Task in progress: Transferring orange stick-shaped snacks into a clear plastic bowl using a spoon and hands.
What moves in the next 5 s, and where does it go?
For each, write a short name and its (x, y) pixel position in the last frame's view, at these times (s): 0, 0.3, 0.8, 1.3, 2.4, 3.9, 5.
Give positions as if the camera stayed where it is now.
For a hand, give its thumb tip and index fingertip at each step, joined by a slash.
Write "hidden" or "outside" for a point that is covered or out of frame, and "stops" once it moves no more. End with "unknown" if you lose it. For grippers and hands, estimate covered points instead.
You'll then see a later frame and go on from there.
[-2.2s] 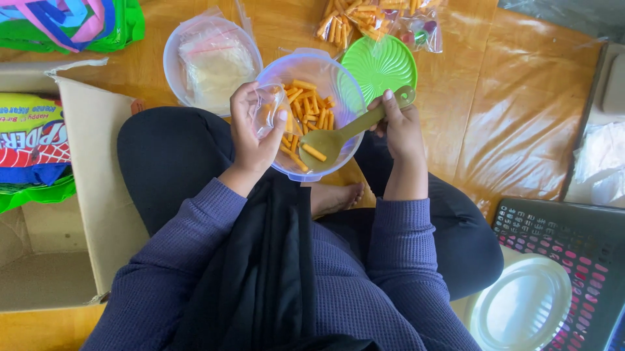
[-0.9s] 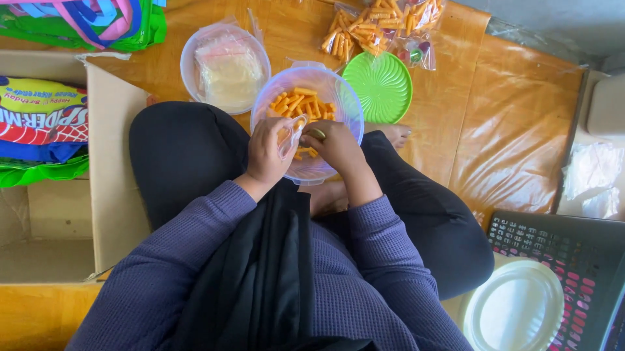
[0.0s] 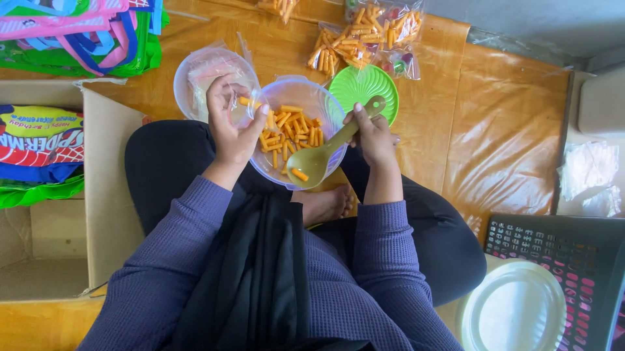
olive green plastic spoon: (332, 146) (363, 123) (354, 123) (292, 144) (319, 137) (298, 136) (333, 136)
small clear plastic snack bag: (243, 107) (273, 130) (273, 134) (272, 132) (264, 120) (269, 118) (264, 117)
left hand: (265, 107)/(229, 77) (293, 141)/(275, 107) (285, 136)/(276, 117) (281, 133)/(275, 118) (280, 128)/(252, 96) (285, 126)/(260, 98) (276, 125)/(250, 95)
right hand: (358, 105)/(345, 121) (419, 102)/(391, 111) (373, 118)/(373, 116) (286, 146)/(282, 140) (347, 100)/(329, 116) (296, 130)/(295, 129) (360, 109)/(352, 119)

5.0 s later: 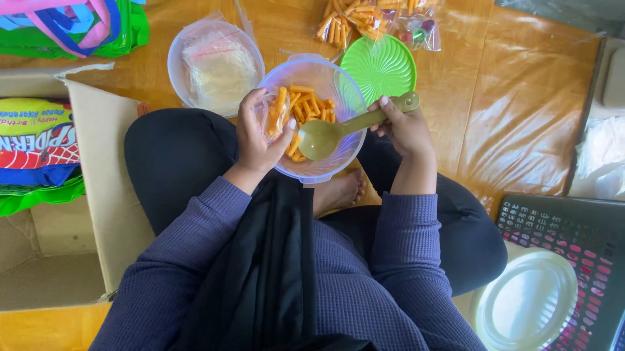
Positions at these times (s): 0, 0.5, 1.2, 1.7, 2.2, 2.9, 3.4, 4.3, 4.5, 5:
olive green plastic spoon: (350, 127) (325, 124) (314, 134) (354, 126) (366, 107) (372, 104) (333, 132) (336, 123) (354, 121) (356, 125)
left hand: (290, 121)/(261, 89) (303, 129)/(262, 90) (300, 127)/(259, 92) (296, 124)/(262, 90) (306, 135)/(280, 96) (307, 133)/(281, 95) (289, 122)/(289, 108) (295, 114)/(272, 85) (293, 116)/(271, 87) (304, 128)/(284, 93)
right hand: (382, 97)/(371, 107) (331, 125)/(326, 117) (309, 131)/(310, 131) (392, 83)/(369, 101) (431, 91)/(403, 95) (437, 97)/(407, 95) (337, 129)/(338, 121) (365, 89)/(352, 101) (399, 77)/(376, 95) (372, 131)/(374, 118)

